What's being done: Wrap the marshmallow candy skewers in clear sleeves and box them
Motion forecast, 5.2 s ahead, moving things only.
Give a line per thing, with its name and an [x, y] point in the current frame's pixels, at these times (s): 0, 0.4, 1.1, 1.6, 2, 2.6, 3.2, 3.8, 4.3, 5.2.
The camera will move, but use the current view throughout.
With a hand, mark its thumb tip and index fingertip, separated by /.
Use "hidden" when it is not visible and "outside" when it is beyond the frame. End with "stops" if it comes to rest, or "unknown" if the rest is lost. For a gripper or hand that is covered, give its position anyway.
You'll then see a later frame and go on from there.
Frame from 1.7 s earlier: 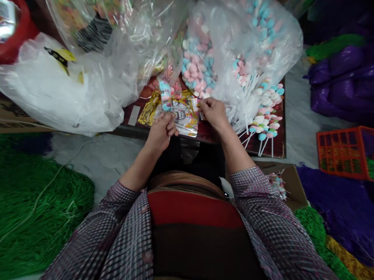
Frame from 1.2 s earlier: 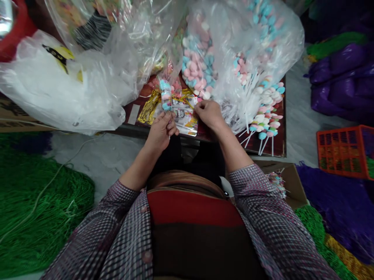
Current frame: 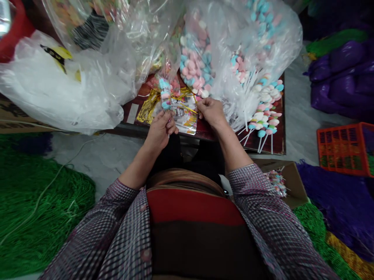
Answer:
marshmallow skewer in clear sleeve: [165, 93] [168, 94] [191, 102] [205, 107] [205, 108] [201, 102] [201, 108] [191, 141] [197, 151] [304, 164]
gold twist tie: [195, 99] [198, 96] [183, 112] [203, 116] [202, 118] [196, 117] [198, 119] [200, 127] [203, 136] hidden
left hand: [173, 104]/[172, 114] [176, 106]/[174, 115] [192, 108]/[186, 119] [196, 115]/[194, 130] [198, 117]/[197, 130] [196, 114]/[192, 122] [197, 118]/[198, 125] [201, 112]/[206, 105] unknown
right hand: [195, 100]/[196, 107] [201, 97]/[200, 103] [192, 117]/[189, 118] [196, 120]/[197, 123] [198, 119]/[198, 125] [198, 117]/[197, 122] [200, 120]/[195, 118] [200, 127]/[201, 130] [209, 134]/[206, 139] [300, 171]/[298, 180]

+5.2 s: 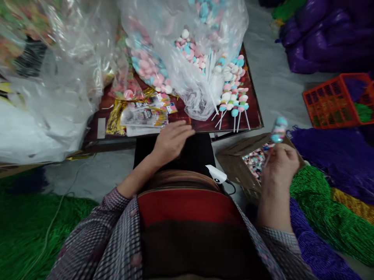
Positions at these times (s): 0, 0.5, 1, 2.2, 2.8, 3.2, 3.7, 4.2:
clear printed candy sleeve: hidden hidden [156, 112] [170, 108] [179, 127] [180, 126] [186, 125] [183, 115]
left hand: [185, 136]/[193, 133] [156, 109]/[151, 111] [158, 108]/[152, 110] [170, 112]/[171, 117] [179, 123]/[168, 133] [178, 123]/[172, 130] [182, 123]/[176, 132] [176, 111]/[172, 119]
right hand: [277, 141]/[277, 149] [273, 139]/[273, 137] [184, 118]/[179, 116] [182, 113]/[180, 110] [186, 113]/[189, 130] [190, 115]/[196, 131] [200, 112]/[203, 130] [243, 103]/[236, 107]

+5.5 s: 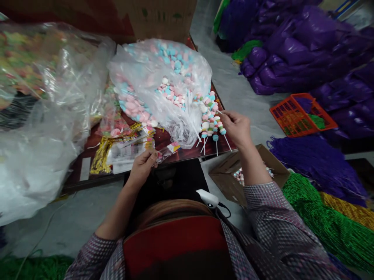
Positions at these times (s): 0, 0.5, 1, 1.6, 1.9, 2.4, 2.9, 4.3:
pastel marshmallow skewer: [210, 108] [196, 98] [188, 97] [187, 94] [187, 96] [186, 95] [185, 97] [184, 99]
right hand: [221, 114]/[216, 113] [209, 99]/[204, 102] [201, 95]/[195, 99] [196, 90]/[194, 93] [194, 91]/[193, 94] [194, 89]/[194, 92] [192, 89]/[192, 91] [185, 95]/[186, 97]

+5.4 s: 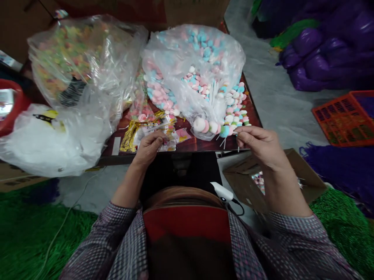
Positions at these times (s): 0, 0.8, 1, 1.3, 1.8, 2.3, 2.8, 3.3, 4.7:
clear printed candy sleeve: [175, 138] [188, 144] [183, 142] [179, 137] [177, 140] [183, 145] [181, 144] [184, 145] [178, 116]
pastel marshmallow skewer: [213, 128] [181, 120] [177, 130] [204, 117] [207, 140] [210, 141] [205, 144] [205, 145] [188, 130]
left hand: [162, 139]/[165, 140] [180, 142]/[182, 142] [180, 140]/[180, 141] [168, 139]/[170, 140] [168, 140]/[169, 142] [175, 143]/[177, 144] [175, 140]/[176, 141] [179, 141]/[175, 145] [189, 121]/[194, 122]
right hand: [235, 133]/[232, 133] [202, 138]/[200, 141] [195, 144]/[193, 146] [222, 136]/[220, 138] [229, 146]/[226, 147] [230, 145]/[230, 146] [226, 149]/[225, 149] [228, 148]/[226, 148] [201, 148]/[199, 150]

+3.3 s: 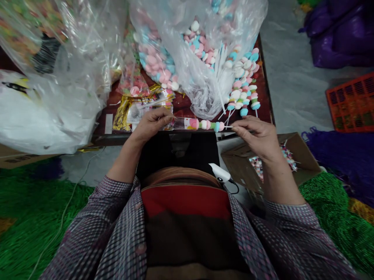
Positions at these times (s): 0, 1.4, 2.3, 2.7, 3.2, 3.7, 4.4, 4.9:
clear printed candy sleeve: [182, 123] [174, 86] [162, 101] [168, 104] [174, 108] [181, 97] [179, 102] [171, 97]
pastel marshmallow skewer: [205, 124] [186, 106] [173, 113] [170, 107] [174, 108] [181, 94] [178, 98] [171, 97]
left hand: [176, 118]/[172, 123] [187, 91]/[194, 95] [159, 83]/[185, 81] [173, 87]/[181, 104] [171, 86]/[182, 88] [190, 113]/[198, 108] [176, 108]/[187, 109] [192, 104]/[197, 105]
right hand: [230, 127]/[228, 128] [201, 126]/[198, 129] [191, 130]/[186, 136] [187, 135]/[184, 134] [189, 134]/[182, 133] [190, 131]/[190, 138] [192, 127]/[187, 134] [185, 131]/[183, 140]

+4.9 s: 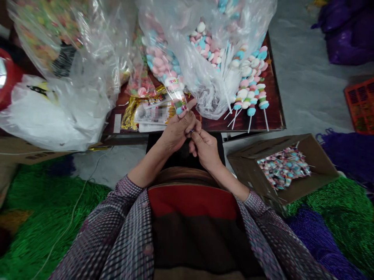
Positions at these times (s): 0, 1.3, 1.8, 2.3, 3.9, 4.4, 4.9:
clear printed candy sleeve: [176, 96] [201, 111] [144, 91] [147, 91] [174, 91] [177, 93] [191, 99]
pastel marshmallow skewer: [176, 96] [201, 111] [144, 92] [148, 92] [174, 91] [177, 93] [190, 101]
gold twist tie: hidden hidden [188, 95] [190, 90] [165, 107] [182, 105] [182, 115]
left hand: [197, 103]/[202, 104] [196, 124]/[190, 129] [150, 101]/[154, 113] [154, 103]/[158, 113] [172, 102]/[172, 113] [175, 103]/[177, 116] [183, 113]/[178, 127]
right hand: [190, 130]/[188, 139] [188, 109]/[194, 108] [189, 99]/[191, 96] [197, 91]/[195, 95] [174, 114]/[173, 114] [183, 113]/[182, 116] [179, 116]/[184, 116]

